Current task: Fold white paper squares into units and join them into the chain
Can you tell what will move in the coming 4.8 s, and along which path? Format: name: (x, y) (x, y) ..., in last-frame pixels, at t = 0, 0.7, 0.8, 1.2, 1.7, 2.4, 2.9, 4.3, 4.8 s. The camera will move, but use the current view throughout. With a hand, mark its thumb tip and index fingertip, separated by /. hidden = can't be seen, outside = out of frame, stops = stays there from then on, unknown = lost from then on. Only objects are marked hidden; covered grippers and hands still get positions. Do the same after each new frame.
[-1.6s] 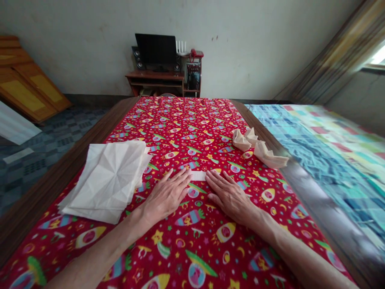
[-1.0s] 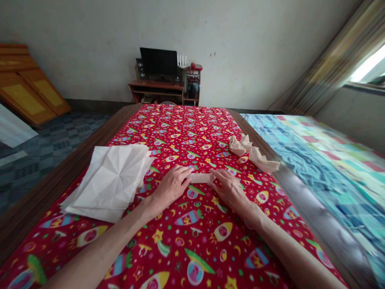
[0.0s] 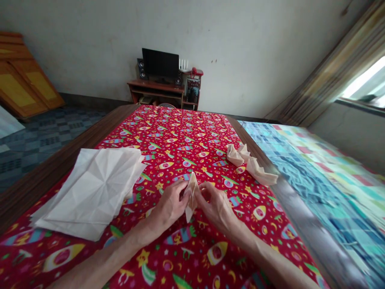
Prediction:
folded white paper unit: (192, 195) (194, 197) (193, 197) (192, 193) (190, 201) (191, 203) (198, 191) (219, 152) (221, 152)
left hand: (191, 189)/(193, 191) (189, 189)/(196, 178) (193, 188)/(197, 180) (194, 186)/(195, 185) (188, 183)/(193, 185) (190, 185)/(193, 190) (185, 180)/(190, 172) (183, 188)/(195, 187) (183, 188)/(195, 186)
right hand: (197, 192)/(198, 195) (199, 193)/(202, 200) (199, 193)/(202, 200) (198, 195)/(194, 192) (195, 198)/(192, 203) (196, 198)/(195, 204) (206, 189)/(203, 195) (225, 152)/(224, 156) (233, 153)/(234, 161)

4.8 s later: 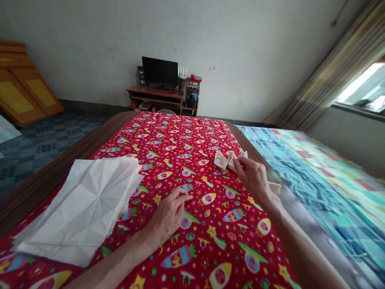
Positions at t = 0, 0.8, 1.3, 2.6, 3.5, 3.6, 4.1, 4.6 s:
creased white paper sheet: (95, 199) (95, 199) (98, 195) (183, 205) (189, 216) (189, 214) (188, 208) (189, 207)
left hand: (182, 201)/(195, 198) (157, 210)/(168, 192) (113, 222)/(122, 207) (187, 229)/(189, 232) (167, 230)/(172, 232) (167, 224)/(167, 231) (171, 211)/(165, 217) (170, 209)/(165, 214)
right hand: (234, 162)/(235, 171) (226, 192)/(225, 195) (206, 212)/(202, 214) (198, 227)/(193, 216) (213, 229)/(209, 233) (211, 221)/(214, 232) (208, 209)/(212, 219) (207, 207)/(213, 217)

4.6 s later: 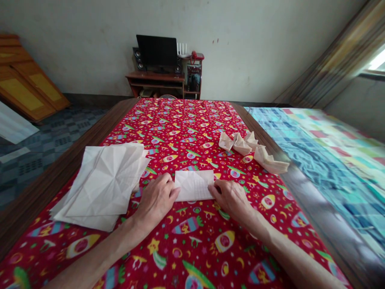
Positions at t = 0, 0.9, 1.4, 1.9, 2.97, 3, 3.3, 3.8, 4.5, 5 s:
creased white paper sheet: (194, 185) (195, 183) (194, 183) (195, 183) (195, 187) (195, 187) (197, 186) (195, 183) (194, 197) (193, 197)
left hand: (177, 187)/(173, 192) (198, 210)/(206, 194) (199, 211)/(208, 196) (198, 211)/(206, 196) (190, 197)/(190, 177) (189, 197)/(189, 176) (183, 192)/(186, 177) (173, 183)/(183, 177) (177, 201)/(189, 199) (178, 201)/(186, 201)
right hand: (212, 186)/(218, 194) (211, 187)/(217, 193) (212, 186)/(216, 191) (198, 226)/(197, 195) (206, 189)/(204, 174) (207, 188)/(206, 173) (194, 210)/(189, 196) (194, 202)/(185, 190) (211, 195)/(205, 193) (212, 201)/(206, 201)

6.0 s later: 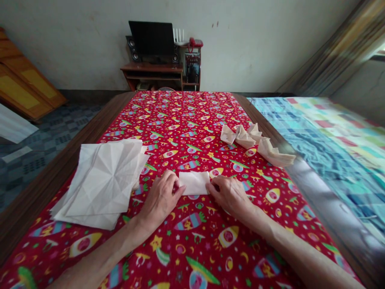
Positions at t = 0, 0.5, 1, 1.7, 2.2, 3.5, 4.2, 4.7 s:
left hand: (183, 184)/(178, 186) (198, 207)/(206, 190) (199, 209)/(206, 192) (185, 204)/(197, 191) (181, 198)/(191, 185) (177, 196)/(186, 184) (188, 203)/(193, 200) (187, 193)/(185, 200)
right hand: (210, 184)/(216, 192) (209, 184)/(216, 192) (205, 205)/(196, 193) (207, 216)/(203, 189) (207, 197)/(204, 180) (210, 183)/(212, 187) (204, 203)/(203, 204) (207, 196)/(207, 199)

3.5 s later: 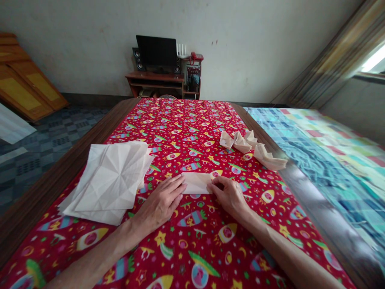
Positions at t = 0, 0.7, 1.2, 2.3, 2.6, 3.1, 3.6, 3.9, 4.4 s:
left hand: (180, 195)/(189, 184) (190, 201)/(195, 199) (189, 192)/(187, 198) (187, 191)/(186, 190) (190, 198)/(201, 193) (188, 210)/(199, 195) (181, 206)/(188, 199) (184, 203)/(190, 202) (181, 194)/(190, 188)
right hand: (210, 184)/(212, 188) (205, 201)/(204, 203) (208, 196)/(208, 198) (210, 205)/(204, 198) (210, 205)/(205, 201) (209, 204)/(204, 198) (210, 200)/(205, 197) (218, 183)/(210, 175) (221, 183)/(212, 176)

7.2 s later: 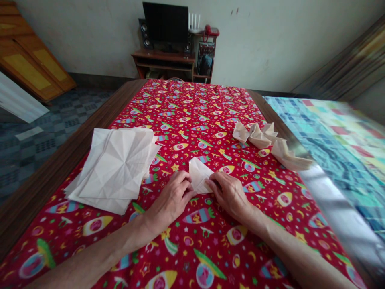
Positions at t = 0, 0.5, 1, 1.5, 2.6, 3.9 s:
left hand: (195, 191)/(191, 194) (191, 190)/(191, 195) (193, 192)/(201, 178) (188, 202)/(201, 191) (187, 208)/(202, 195) (200, 191)/(199, 192)
right hand: (208, 181)/(211, 186) (209, 181)/(211, 187) (207, 181)/(211, 185) (206, 180)/(210, 185) (206, 194)/(195, 186) (220, 197)/(219, 196)

